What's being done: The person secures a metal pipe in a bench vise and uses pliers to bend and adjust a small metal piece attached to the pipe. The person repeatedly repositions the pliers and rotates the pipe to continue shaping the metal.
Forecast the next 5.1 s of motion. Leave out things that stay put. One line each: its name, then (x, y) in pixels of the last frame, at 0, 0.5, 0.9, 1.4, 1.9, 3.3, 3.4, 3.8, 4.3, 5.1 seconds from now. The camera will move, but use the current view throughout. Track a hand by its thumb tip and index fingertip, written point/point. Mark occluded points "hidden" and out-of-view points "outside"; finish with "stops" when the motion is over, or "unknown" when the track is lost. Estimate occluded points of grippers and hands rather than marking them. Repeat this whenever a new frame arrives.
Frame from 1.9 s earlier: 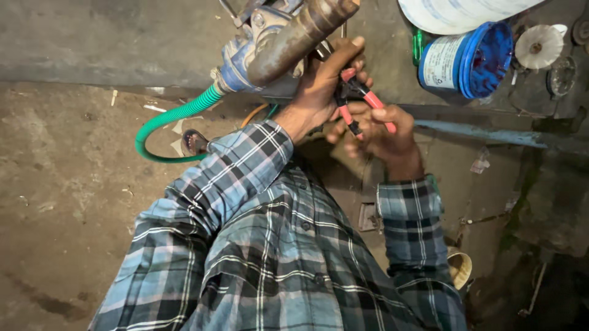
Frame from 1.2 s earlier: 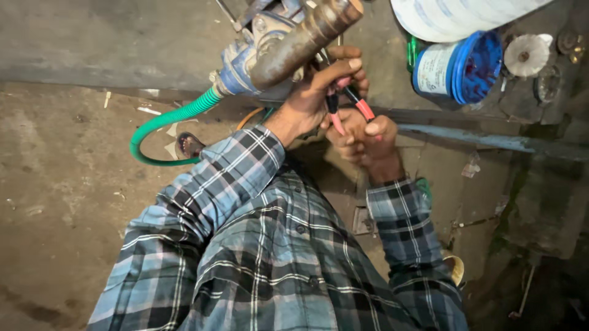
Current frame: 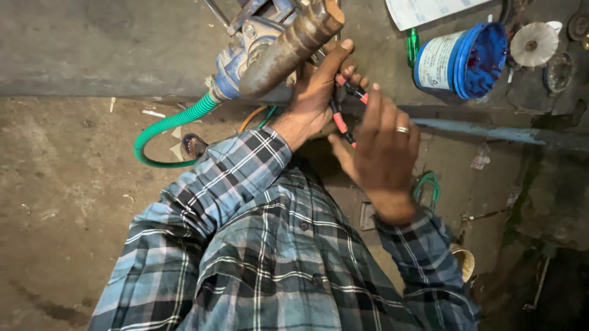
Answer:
right hand: (340, 141)/(367, 107) (355, 139)/(342, 121) (341, 138)/(345, 110) (344, 148)/(367, 110) (374, 121)/(341, 114) (345, 131)/(342, 113) (358, 115)/(327, 118) (332, 147)/(357, 107) (341, 132)/(348, 106) (332, 143)/(358, 101)

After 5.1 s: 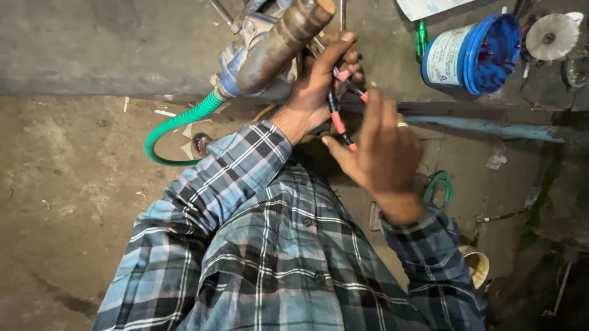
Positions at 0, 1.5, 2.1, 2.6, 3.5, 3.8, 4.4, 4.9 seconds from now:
red-handled pliers: (339, 90) (344, 103) (321, 126) (306, 113) (314, 105) (305, 104) (310, 128) (244, 134)
left hand: (346, 40)/(353, 41) (353, 64)/(361, 56) (319, 114)/(318, 98) (214, 96)/(196, 84) (228, 108)/(217, 77) (225, 111)/(215, 90) (288, 152)/(282, 108) (256, 143)/(257, 124)
right hand: (335, 140)/(361, 97) (334, 136)/(355, 112) (318, 139)/(312, 129) (308, 132)/(316, 108) (316, 120)/(330, 80) (306, 124)/(322, 95) (304, 140)/(299, 125) (286, 90)/(291, 81)

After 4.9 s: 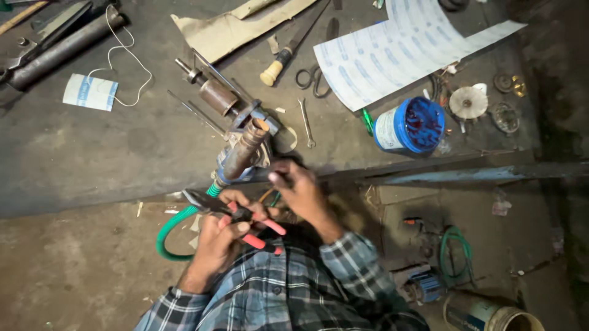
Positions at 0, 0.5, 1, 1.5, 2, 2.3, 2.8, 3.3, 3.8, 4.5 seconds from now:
red-handled pliers: (235, 219) (241, 214) (247, 213) (251, 212) (250, 210) (248, 211) (255, 211) (263, 210) (265, 215) (264, 219)
left hand: (246, 226)/(247, 207) (254, 220)/(251, 200) (259, 217)/(256, 200) (261, 217)/(258, 198) (261, 217)/(258, 197) (259, 218)/(257, 200) (264, 217)/(261, 199) (273, 215)/(270, 198) (275, 218)/(272, 203) (275, 223)/(272, 210)
right hand: (273, 173)/(276, 165) (277, 167)/(280, 164) (278, 168)/(273, 170) (278, 162)/(274, 168) (278, 160)/(272, 167) (277, 165)/(277, 168) (283, 161)/(280, 165) (291, 157)/(286, 167) (293, 161)/(289, 168) (288, 179)/(289, 174)

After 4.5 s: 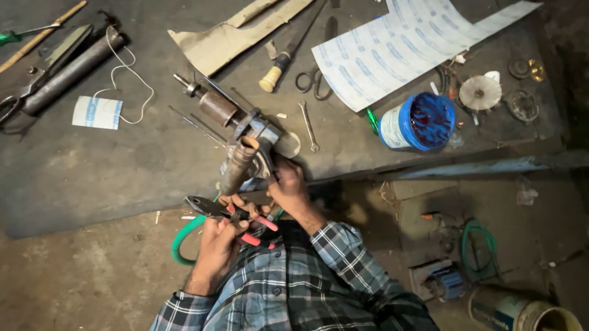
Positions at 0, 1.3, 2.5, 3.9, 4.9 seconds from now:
right hand: (269, 173)/(270, 167) (274, 177)/(273, 176) (273, 177)/(276, 180) (270, 175)/(272, 177) (271, 175)/(271, 173)

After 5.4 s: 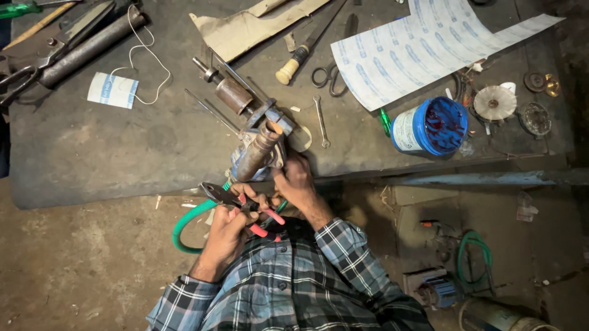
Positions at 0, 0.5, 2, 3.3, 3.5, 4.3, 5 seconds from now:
red-handled pliers: (243, 207) (244, 208) (299, 195) (295, 192) (295, 195) (301, 184) (306, 188)
left hand: (256, 214)/(255, 196) (256, 215)/(255, 196) (312, 205)/(305, 189) (283, 193)/(286, 185) (285, 192)/(291, 176) (292, 175)/(292, 184) (305, 164)/(308, 174)
right hand: (275, 164)/(276, 161) (277, 161)/(277, 169) (307, 214)/(301, 201) (303, 190)/(285, 194) (301, 190)/(300, 206) (328, 181)/(302, 193) (320, 212)/(324, 191)

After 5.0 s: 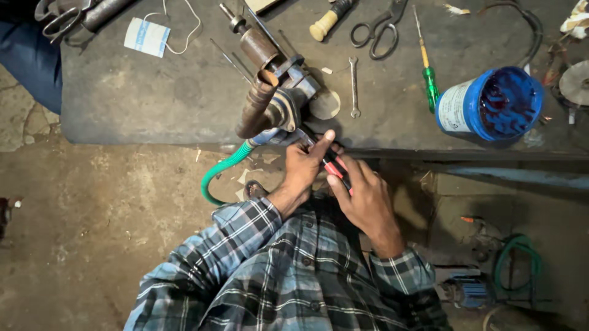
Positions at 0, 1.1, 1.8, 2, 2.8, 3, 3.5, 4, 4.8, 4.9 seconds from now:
left hand: (331, 134)/(333, 145) (332, 124)/(331, 139) (323, 118)/(325, 138) (330, 133)/(331, 139) (330, 127)/(327, 141) (322, 120)/(325, 139) (327, 123)/(329, 136) (324, 126)/(329, 132) (327, 121)/(329, 131) (324, 117)/(326, 129)
right hand: (336, 187)/(347, 166) (334, 178)/(346, 158) (335, 177)/(350, 160) (360, 152)/(333, 164) (358, 155)/(337, 167) (359, 166)/(352, 165) (356, 156)/(338, 170) (353, 162)/(342, 171) (351, 165)/(333, 168) (354, 168)/(336, 168)

